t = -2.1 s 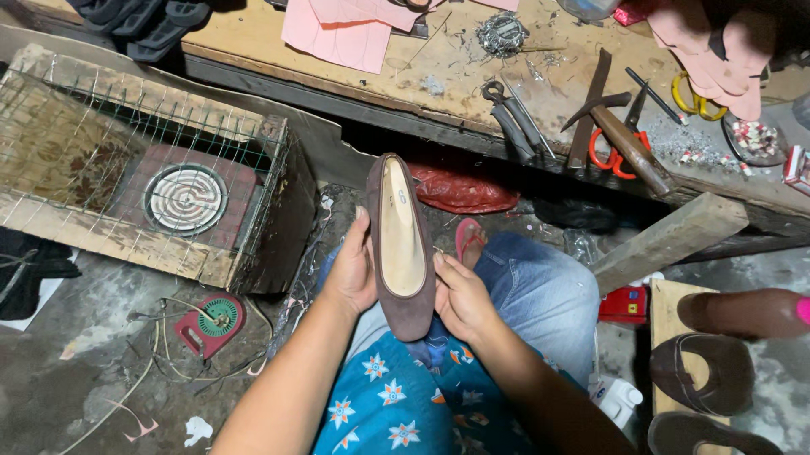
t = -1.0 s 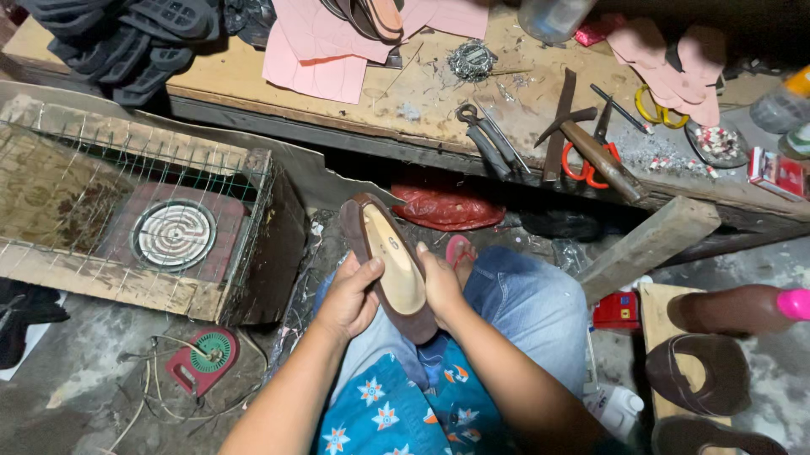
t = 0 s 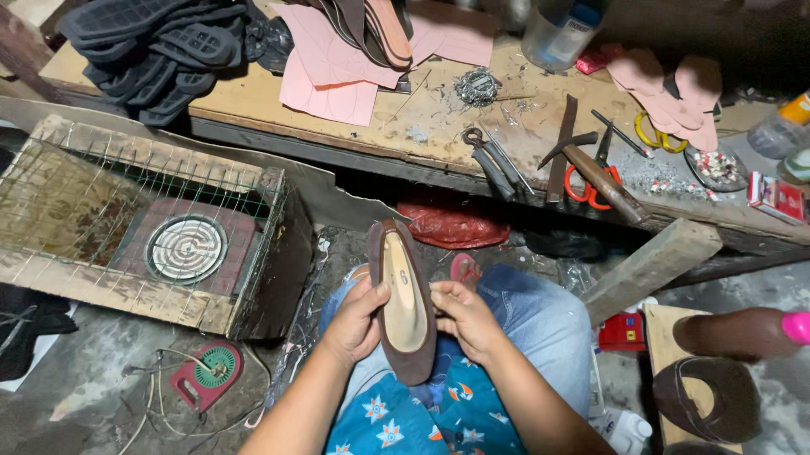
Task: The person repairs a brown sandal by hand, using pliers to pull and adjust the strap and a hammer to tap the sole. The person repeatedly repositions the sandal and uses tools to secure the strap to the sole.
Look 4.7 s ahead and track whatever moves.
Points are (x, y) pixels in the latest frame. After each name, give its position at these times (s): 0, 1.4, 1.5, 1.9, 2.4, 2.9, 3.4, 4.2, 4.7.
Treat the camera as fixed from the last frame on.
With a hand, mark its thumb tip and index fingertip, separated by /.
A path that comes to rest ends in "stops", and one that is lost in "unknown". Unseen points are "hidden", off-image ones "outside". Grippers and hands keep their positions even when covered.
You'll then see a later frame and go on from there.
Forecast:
brown shoe on a last: (401, 301) (409, 339) (398, 342) (395, 340) (392, 343) (395, 344) (362, 267) (384, 284) (424, 321)
pliers with gray handles: (490, 162) (490, 162) (490, 162) (490, 162) (490, 162) (490, 162) (485, 154) (506, 269) (480, 379)
left hand: (385, 284)/(405, 268) (413, 304)/(407, 245) (404, 301)/(400, 248) (383, 284)/(373, 256) (361, 273)/(360, 277) (374, 285)/(357, 263) (387, 292)/(349, 214) (398, 317)/(365, 228) (435, 347)/(419, 269)
right hand: (437, 290)/(428, 286) (419, 289)/(395, 295) (411, 290)/(398, 288) (398, 267)/(388, 255) (388, 256)/(388, 258) (392, 261)/(390, 262) (480, 185)/(495, 167) (494, 311)/(473, 278) (488, 434)/(457, 370)

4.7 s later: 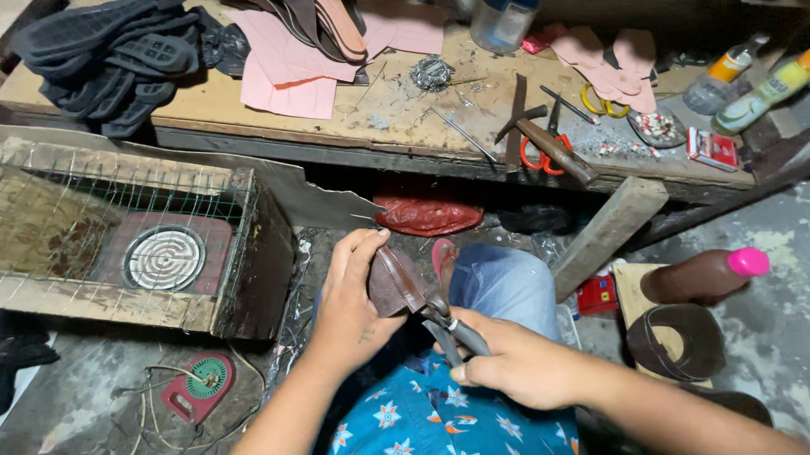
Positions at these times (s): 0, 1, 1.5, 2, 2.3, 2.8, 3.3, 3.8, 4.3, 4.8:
brown shoe on a last: (394, 283) (345, 214) (328, 290) (355, 329) (352, 329) (348, 327) (332, 306) (334, 278) (317, 241) (317, 230)
pliers with gray handles: (449, 329) (384, 239) (391, 234) (379, 217) (374, 211) (386, 223) (407, 189) (419, 131) (428, 138) (428, 138)
thin metal rod tool: (463, 134) (463, 134) (463, 134) (463, 134) (463, 134) (463, 134) (463, 134) (463, 134) (450, 121) (364, 239)
left hand: (407, 309)/(382, 233) (357, 231)/(322, 169) (330, 227)/(316, 190) (357, 253)/(365, 239) (355, 251)/(358, 246) (360, 256)/(352, 248) (332, 263)/(320, 226) (363, 308)/(289, 237) (335, 264)/(297, 193) (345, 254)/(285, 183)
right hand: (463, 378)/(432, 329) (379, 255)/(390, 238) (387, 260)/(384, 255) (372, 246)/(376, 231) (366, 239)/(369, 222) (373, 257)/(378, 239) (404, 218)/(414, 197) (425, 153)/(438, 130) (462, 129)/(466, 124) (403, 253)/(387, 233)

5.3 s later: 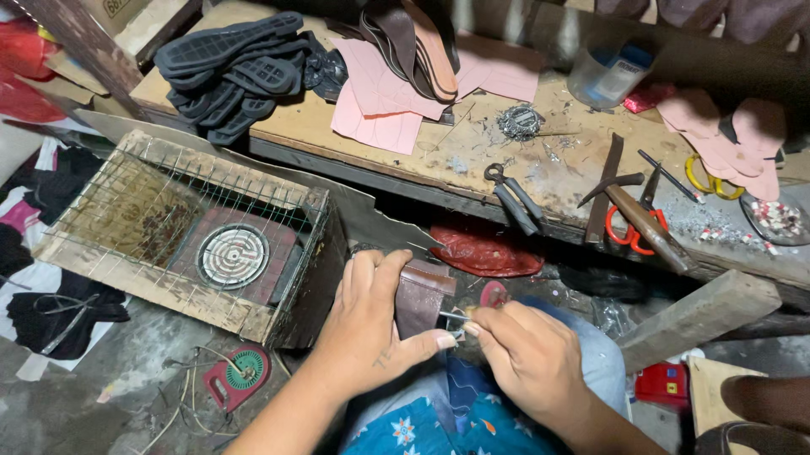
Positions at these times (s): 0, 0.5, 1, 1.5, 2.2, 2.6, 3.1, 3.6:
brown shoe on a last: (420, 300) (426, 321) (429, 357) (429, 362) (403, 355) (407, 361) (402, 315) (413, 324)
thin metal rod tool: (456, 317) (471, 337) (457, 343) (459, 328) hidden hidden (435, 332) (451, 343)
left hand: (446, 339)/(404, 253) (438, 352)/(431, 286) (433, 360)/(431, 335) (422, 333)/(417, 333) (433, 388)/(378, 294) (425, 389)/(412, 323) (414, 339)/(399, 271) (428, 343)/(417, 285)
right hand: (474, 332)/(473, 315) (483, 339)/(486, 322) (472, 352)/(482, 338) (461, 333)/(458, 326) (451, 389)/(439, 347) (461, 378)/(447, 351) (436, 337)/(439, 317) (461, 332)/(461, 308)

